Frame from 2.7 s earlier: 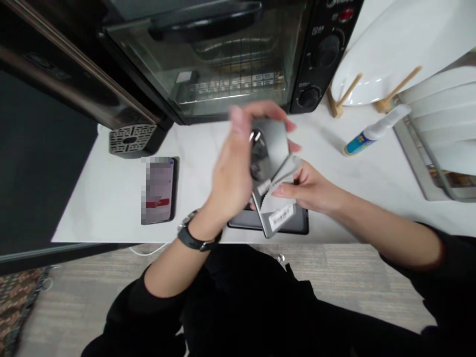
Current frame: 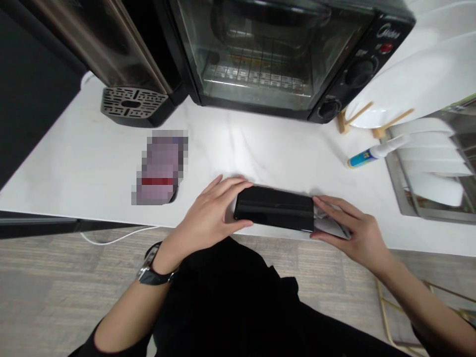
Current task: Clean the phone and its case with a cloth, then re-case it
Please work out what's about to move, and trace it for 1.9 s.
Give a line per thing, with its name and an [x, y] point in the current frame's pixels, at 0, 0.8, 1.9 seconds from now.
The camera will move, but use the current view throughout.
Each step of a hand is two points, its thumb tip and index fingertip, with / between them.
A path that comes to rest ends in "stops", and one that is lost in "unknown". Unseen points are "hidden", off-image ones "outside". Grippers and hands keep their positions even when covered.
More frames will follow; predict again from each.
gray cleaning cloth: [331, 223] [325, 218] [315, 195]
left hand: [253, 221]/[256, 184] [247, 220]/[255, 182] [253, 228]/[254, 174]
right hand: [313, 233]/[314, 199] [309, 231]/[306, 193] [300, 226]/[317, 187]

